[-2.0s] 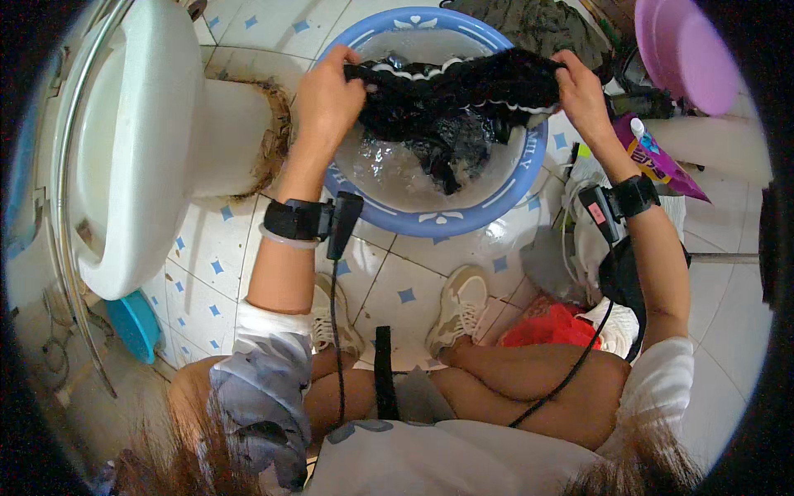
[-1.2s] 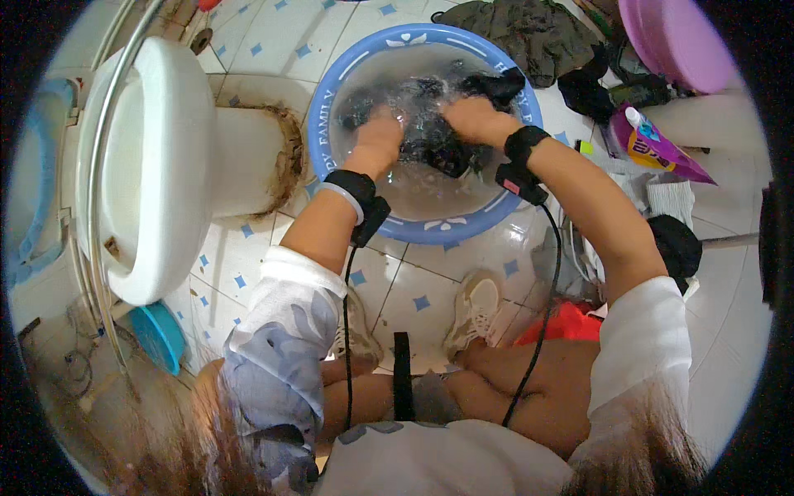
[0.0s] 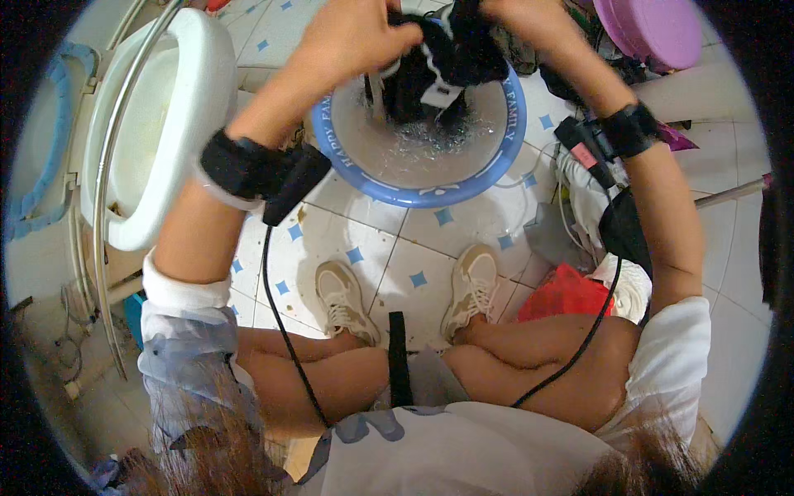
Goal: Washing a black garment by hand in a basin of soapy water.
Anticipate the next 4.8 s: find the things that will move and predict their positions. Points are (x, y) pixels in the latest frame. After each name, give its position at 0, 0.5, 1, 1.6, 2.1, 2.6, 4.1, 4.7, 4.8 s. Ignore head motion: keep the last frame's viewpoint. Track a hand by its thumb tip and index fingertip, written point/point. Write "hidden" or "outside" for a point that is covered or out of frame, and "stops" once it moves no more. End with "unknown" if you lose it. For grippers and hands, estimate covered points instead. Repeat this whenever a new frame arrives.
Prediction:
black shorts with white trim and beige side panels: (434, 64) (425, 96) (431, 105) (423, 96) (432, 106) (443, 65) (522, 83) (512, 99) (514, 97)
left hand: (411, 34)/(396, 19) (417, 125)/(422, 106) (415, 117)/(423, 99) (397, 133)/(410, 103) (413, 111)/(416, 96) outside (512, 82)/(520, 62) (453, 105)/(460, 82) (451, 114)/(461, 103)
right hand: (494, 1)/outside (452, 129)/(435, 109) (450, 109)/(443, 101) (453, 137)/(419, 113) (450, 126)/(426, 94) (493, 0)/outside (521, 99)/(501, 78) (553, 81)/(529, 68) (548, 77)/(527, 66)

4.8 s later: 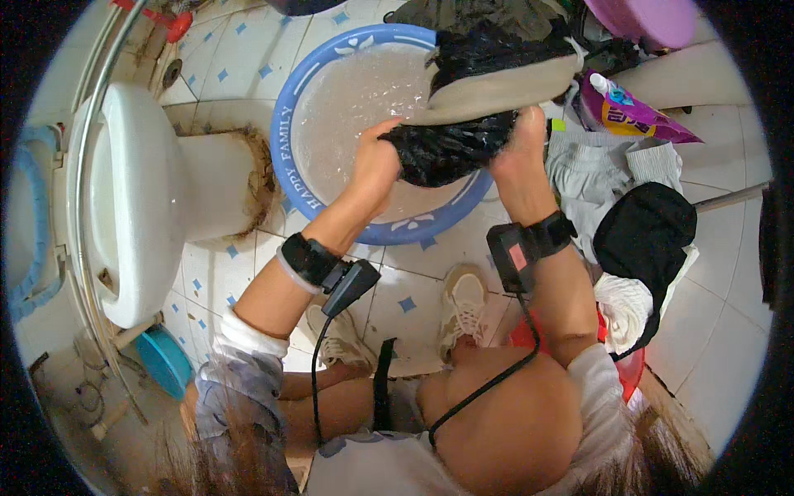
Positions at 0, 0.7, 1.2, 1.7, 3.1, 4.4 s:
black shorts with white trim and beige side panels: (481, 109) (463, 123) (487, 81) (492, 97) (441, 145) (437, 218)
left hand: (410, 139)/(422, 124) (428, 157)/(447, 179) (434, 139)/(406, 89) (419, 119)/(435, 69) (406, 119)/(401, 48) (397, 154)/(471, 110)
right hand: (519, 80)/(493, 69) (502, 87)/(473, 80) (551, 53)/(526, 37) (521, 80)/(510, 58) (454, 160)/(434, 103) (439, 214)/(421, 137)

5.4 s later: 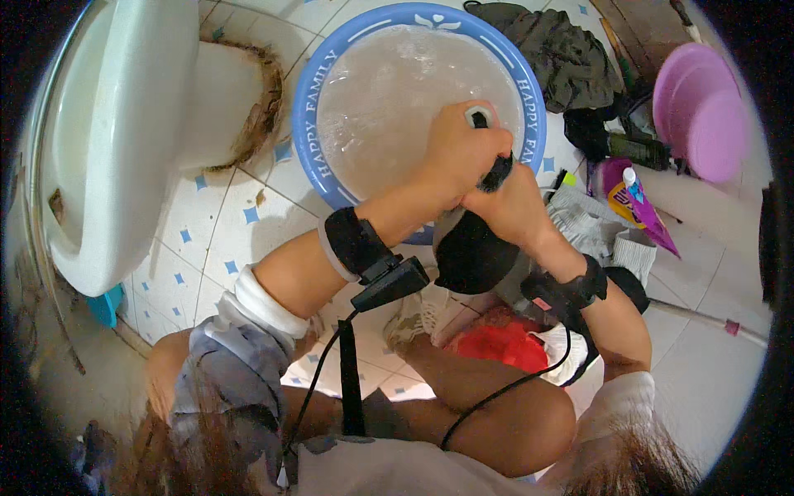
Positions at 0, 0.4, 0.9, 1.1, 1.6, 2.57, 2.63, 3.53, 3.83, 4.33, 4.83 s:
black shorts with white trim and beige side panels: (478, 223) (555, 220) hidden hidden hidden hidden hidden hidden hidden hidden hidden
left hand: (506, 144)/(497, 142) (495, 142)/(480, 56) unknown
right hand: (459, 194)/(470, 165) (624, 156)/(596, 129) unknown

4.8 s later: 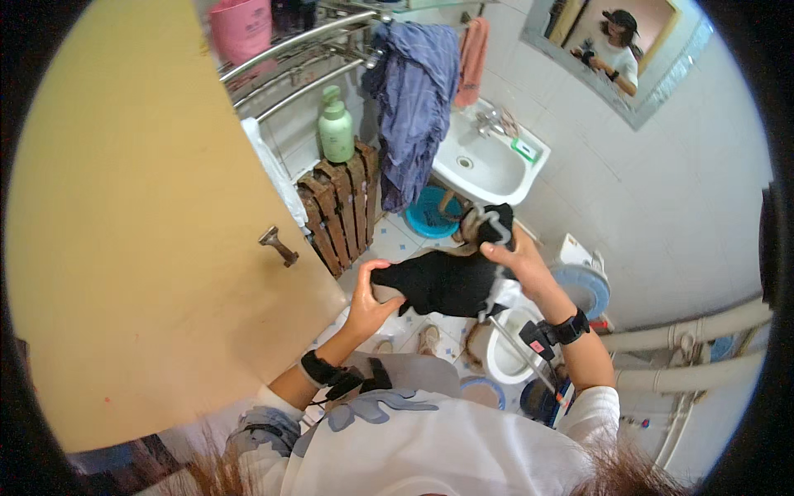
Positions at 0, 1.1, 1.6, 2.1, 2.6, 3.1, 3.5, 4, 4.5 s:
black shorts with white trim and beige side panels: (447, 275) (414, 214) (357, 234) (414, 210) (417, 241) (434, 207) (496, 150) (499, 82) (472, 50)
left hand: (417, 308)/(404, 274) (412, 223)/(403, 210) (356, 254)/(350, 237) (326, 283)/(297, 255) (332, 245)/(326, 245) (462, 249)/(464, 221) (489, 166)/(477, 139) (481, 39)/(490, 39) (468, 39)/(466, 38)
right hand: (499, 256)/(504, 233) (457, 196)/(424, 155) (443, 207)/(425, 187) (496, 132)/(492, 118) (481, 187)/(482, 186) (456, 196)/(458, 182) (544, 103)/(535, 73) (522, 78)/(507, 75) (478, 42)/(472, 37)

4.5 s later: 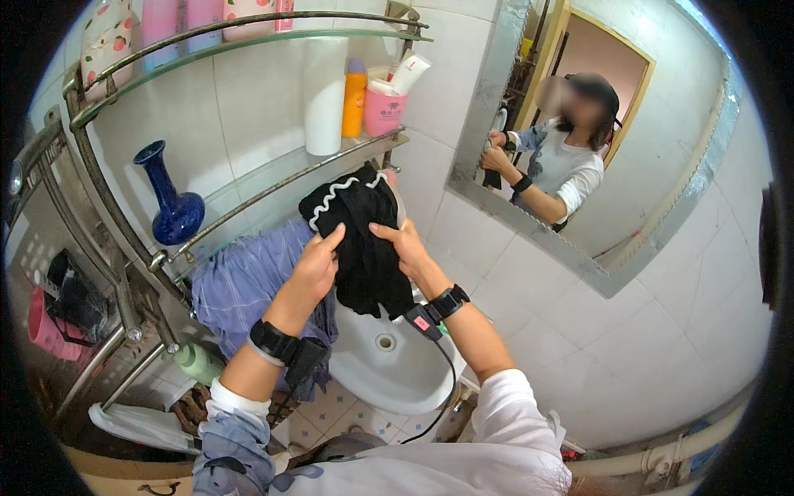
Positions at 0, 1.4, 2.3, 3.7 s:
black shorts with white trim and beige side panels: (362, 242) (359, 246) (369, 259) (339, 239)
pink hand towel: (392, 181) (392, 181) (392, 181) (394, 199)
left hand: (352, 230)/(357, 217) (329, 229)/(316, 211) (351, 270)/(325, 260) (318, 239)/(302, 224)
right hand: (374, 225)/(370, 210) (330, 191)/(347, 181) (389, 234)/(391, 233) (411, 182)/(420, 175)

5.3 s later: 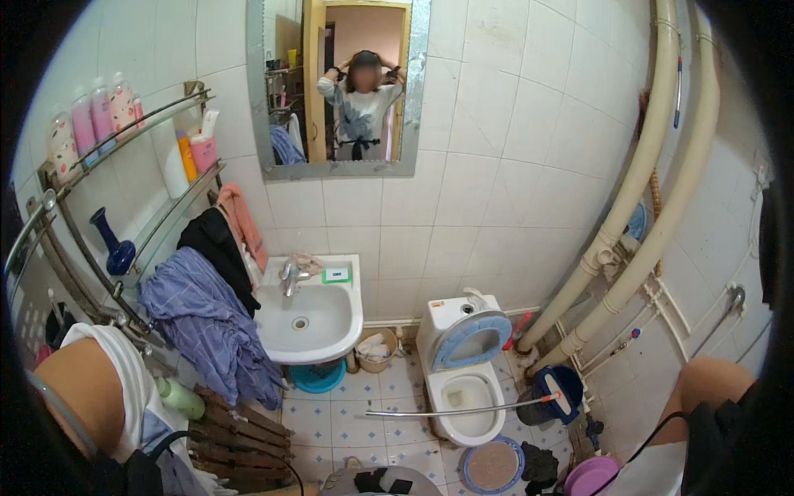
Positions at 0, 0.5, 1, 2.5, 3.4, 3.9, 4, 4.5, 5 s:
plain black garment: hidden hidden hidden (560, 471) (537, 487) (555, 490) (560, 491) (545, 462) (491, 455)

